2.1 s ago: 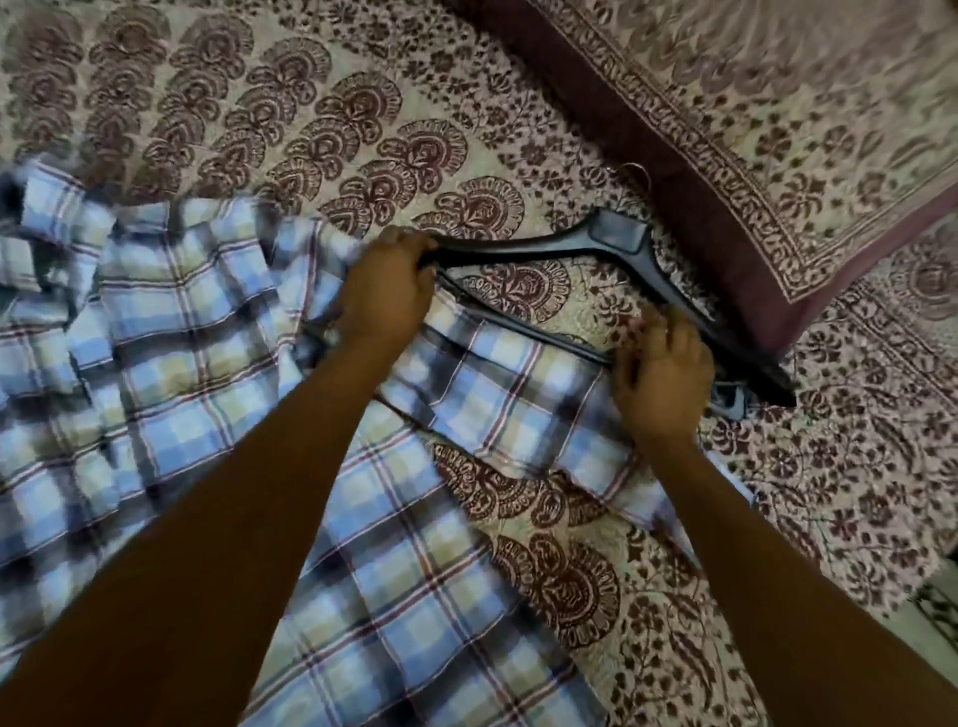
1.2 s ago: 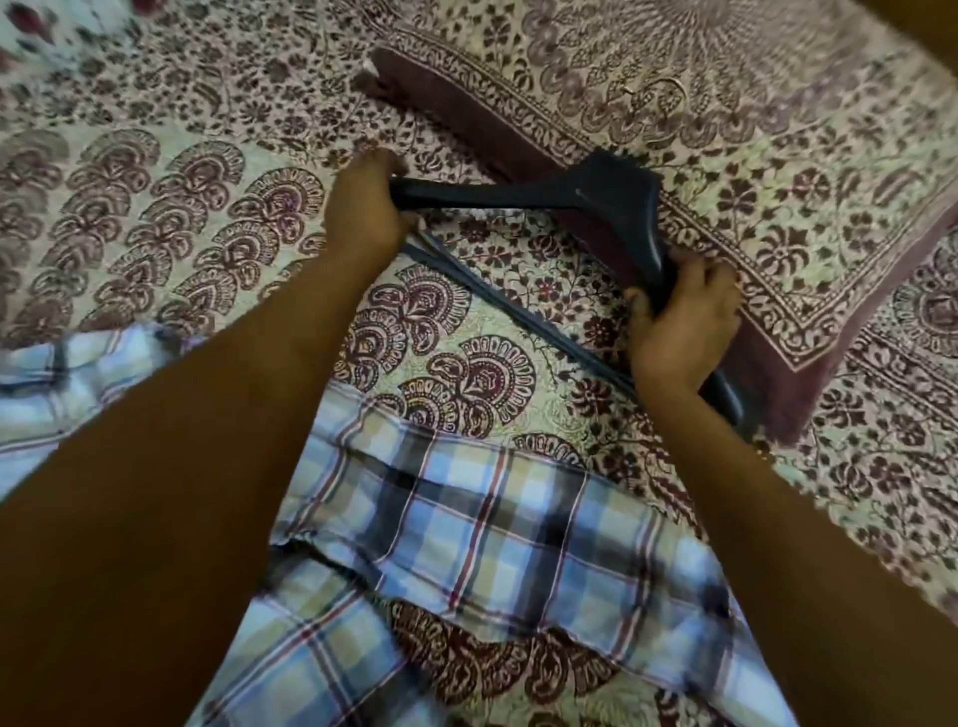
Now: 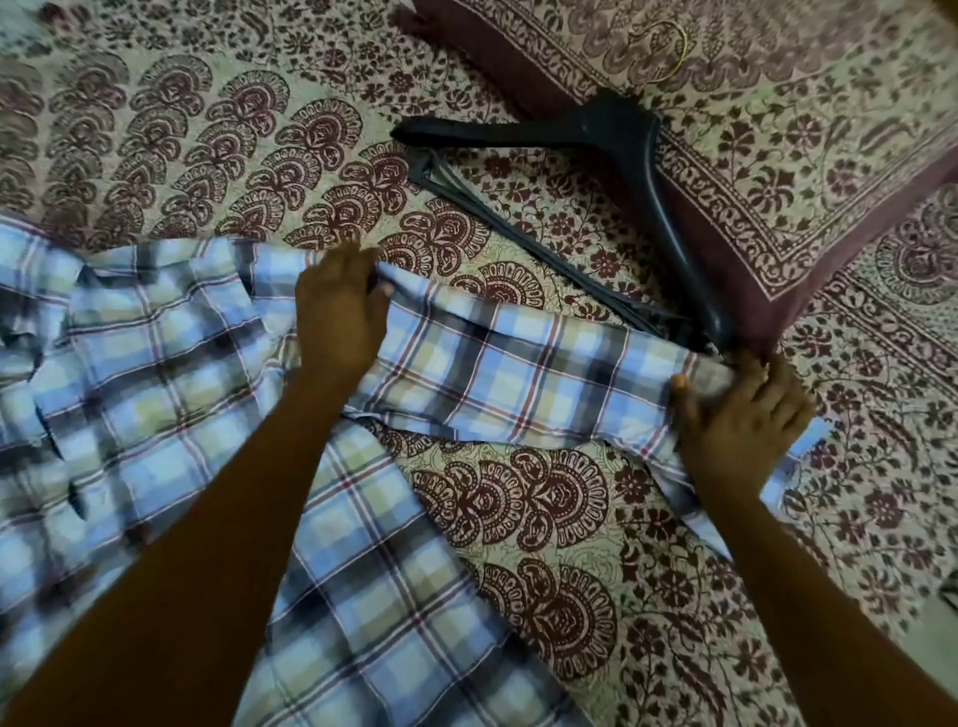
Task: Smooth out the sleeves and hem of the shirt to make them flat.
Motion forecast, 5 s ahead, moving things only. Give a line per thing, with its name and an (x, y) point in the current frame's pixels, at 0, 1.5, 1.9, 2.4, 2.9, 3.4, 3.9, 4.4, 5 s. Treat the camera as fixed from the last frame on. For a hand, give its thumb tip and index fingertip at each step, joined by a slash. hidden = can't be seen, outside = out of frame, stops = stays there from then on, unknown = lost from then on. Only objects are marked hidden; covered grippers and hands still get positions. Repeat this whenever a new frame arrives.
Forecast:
blue plaid shirt: (135, 547) (122, 666) (109, 702) (100, 726) outside outside (73, 684) outside (184, 686)
left hand: (386, 291)/(375, 262) (225, 541)/(207, 480) outside outside outside outside outside outside outside
right hand: (688, 371)/(751, 364) (371, 484)/(406, 494) (474, 646)/(510, 670) outside outside outside outside outside outside

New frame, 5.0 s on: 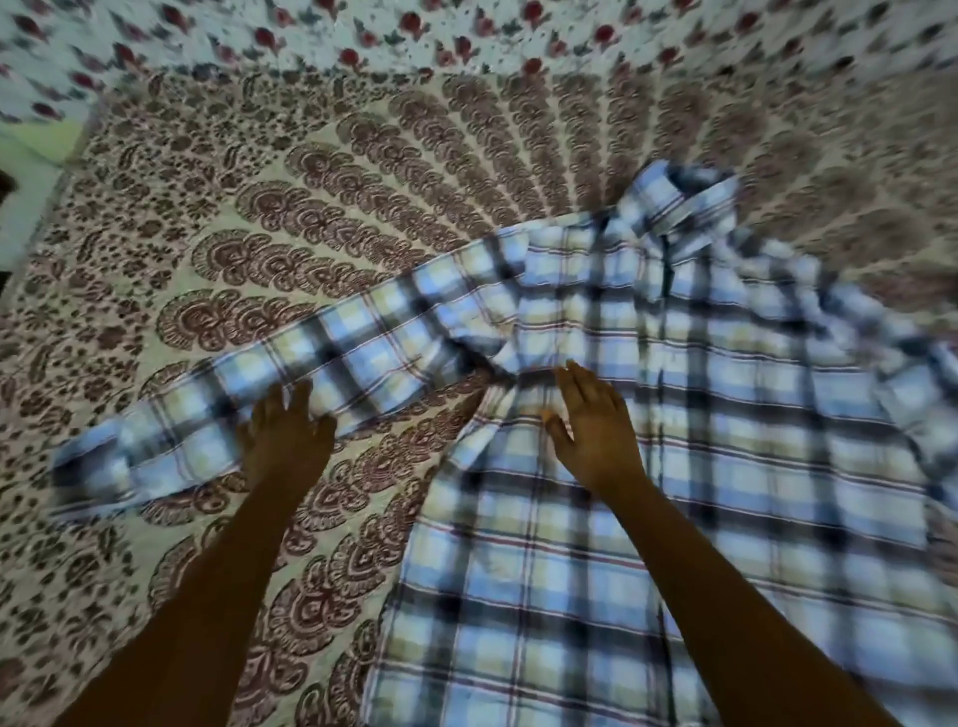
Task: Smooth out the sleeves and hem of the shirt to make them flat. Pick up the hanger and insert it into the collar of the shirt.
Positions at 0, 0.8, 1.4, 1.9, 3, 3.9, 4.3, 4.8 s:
black plastic hanger: outside outside outside outside (505, 184) (515, 188) (530, 168) (641, 191)
blue plaid shirt: (662, 502) (652, 411) (652, 411) (652, 411) (652, 411) (643, 431) (666, 431) (676, 414)
left hand: (327, 416)/(303, 381) outside/(912, 399) outside outside (502, 212)/(473, 208) (517, 211)/(491, 207) (545, 194)/(516, 192) (633, 199)/(613, 195)
right hand: (546, 407)/(557, 372) outside outside outside (682, 277)/(688, 271) (734, 267)/(729, 267) (819, 248)/(814, 253) (711, 235)/(707, 238)

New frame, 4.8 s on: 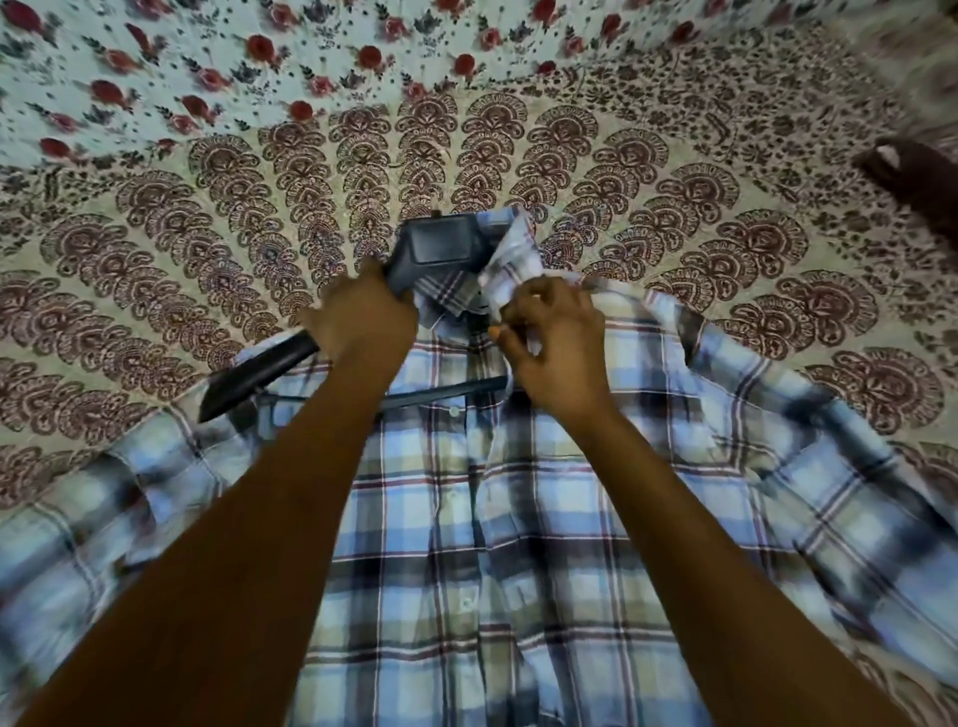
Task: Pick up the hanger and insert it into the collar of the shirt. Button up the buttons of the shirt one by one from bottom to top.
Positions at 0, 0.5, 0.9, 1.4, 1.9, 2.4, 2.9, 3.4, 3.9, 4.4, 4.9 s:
black plastic hanger: (445, 249) (472, 231) (483, 221) (499, 216) (496, 231) (473, 235) hidden hidden hidden hidden hidden
blue plaid shirt: (494, 600) (495, 599) (501, 597) (479, 588) (445, 582) (462, 576) (482, 590) (492, 640) (485, 653) (487, 639) (484, 630)
left hand: (398, 285)/(376, 280) (458, 274)/(431, 242) (486, 393)/(450, 375) (369, 331)/(383, 349) (254, 279)/(291, 271) (418, 284)/(430, 273) (471, 412)/(473, 410) (409, 527)/(411, 500) (475, 508)/(470, 512) (448, 668)/(450, 659) outside
right hand: (497, 328)/(500, 327) (568, 283)/(574, 252) (578, 279)/(580, 254) (589, 282)/(590, 252) (581, 281)/(587, 264) (564, 277)/(566, 253) (524, 369)/(533, 348) (535, 539)/(548, 519) (514, 558)/(537, 533) (497, 675)/(485, 640) outside

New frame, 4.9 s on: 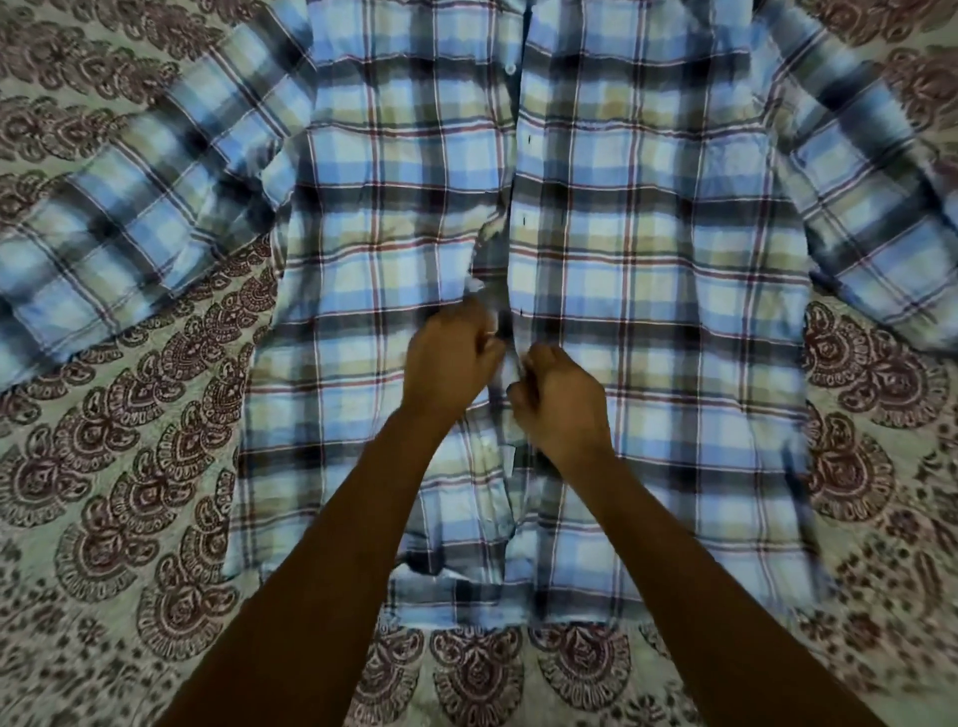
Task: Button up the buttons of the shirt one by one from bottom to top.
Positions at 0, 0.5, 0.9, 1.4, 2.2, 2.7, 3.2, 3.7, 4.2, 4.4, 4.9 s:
blue plaid shirt: (509, 292) (512, 289) (510, 314) (506, 324) (503, 358) (500, 359) (496, 352) (494, 371) (501, 362) stops
left hand: (492, 338)/(484, 337) (498, 531)/(461, 473) (466, 575)/(493, 537) (451, 613)/(448, 561) (477, 577)/(469, 549) (410, 580)/(397, 534) (366, 572)/(355, 565) (485, 554)/(487, 540) (471, 512)/(466, 509) (499, 515)/(495, 518) (506, 503)/(513, 506)
right hand: (524, 375)/(531, 375) (507, 541)/(537, 516) (530, 582)/(525, 534) (530, 608)/(522, 564) (515, 602)/(518, 571) (462, 573)/(498, 552) (472, 578)/(490, 586) (499, 554)/(515, 518) (530, 523)/(524, 488) (537, 530)/(528, 499) (528, 517)/(527, 507)

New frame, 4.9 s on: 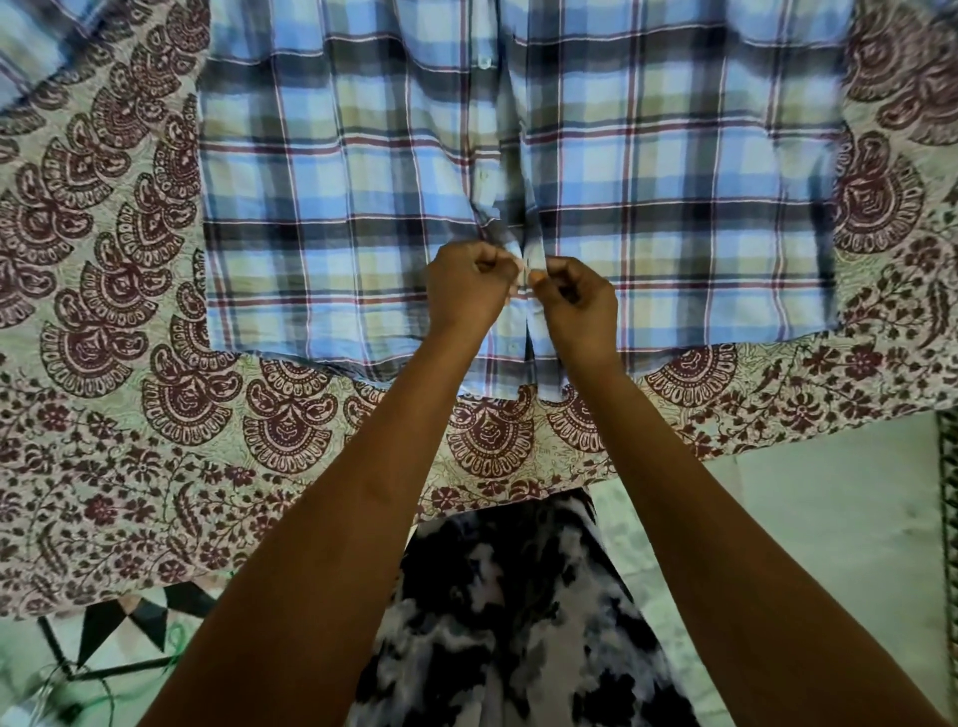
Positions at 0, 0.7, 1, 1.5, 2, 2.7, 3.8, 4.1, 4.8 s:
blue plaid shirt: (497, 75) (503, 63) (496, 60) (496, 48) (492, 56) (495, 46) stops
left hand: (509, 264)/(517, 267) (503, 275)/(518, 270) (519, 265)/(523, 265) (511, 259)/(513, 262) (507, 265)/(510, 260) (455, 176)/(469, 168) (510, 158)/(517, 154) (503, 157)/(515, 153) (510, 154)/(510, 147)
right hand: (533, 277)/(532, 269) (537, 279)/(528, 274) (522, 269)/(522, 272) (531, 264)/(523, 268) (536, 253)/(528, 258) (500, 204)/(524, 179) (542, 169)/(528, 169) (521, 174)/(522, 169) (529, 164)/(522, 167)

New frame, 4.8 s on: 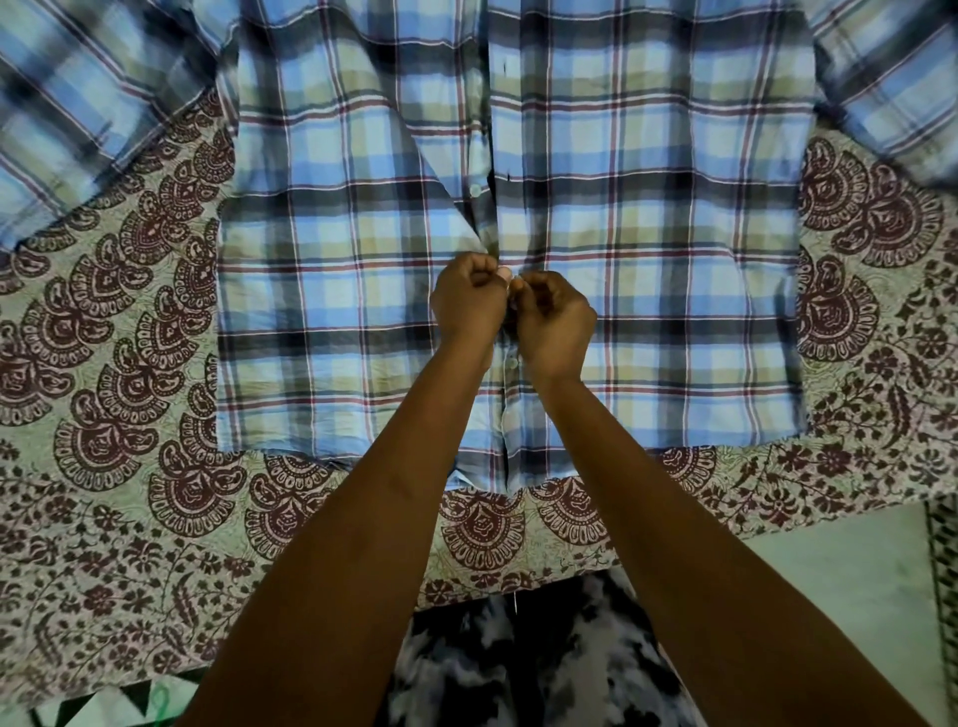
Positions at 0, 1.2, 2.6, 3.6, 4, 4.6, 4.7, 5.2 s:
blue plaid shirt: (491, 187) (505, 189) (506, 183) (501, 179) (503, 181) (506, 183) (504, 182) (509, 170)
left hand: (501, 272)/(501, 269) (478, 182)/(480, 184) (489, 178)/(489, 163) (502, 176)/(500, 168) (502, 177)/(500, 168) (483, 174)/(490, 168) (489, 174)/(483, 170) (473, 58)/(489, 48)
right hand: (519, 283)/(512, 284) (532, 182)/(529, 187) (522, 200)/(513, 192) (515, 175)/(512, 181) (519, 172)/(513, 180) (524, 176)/(513, 183) (522, 185)/(512, 188) (489, 107)/(510, 70)

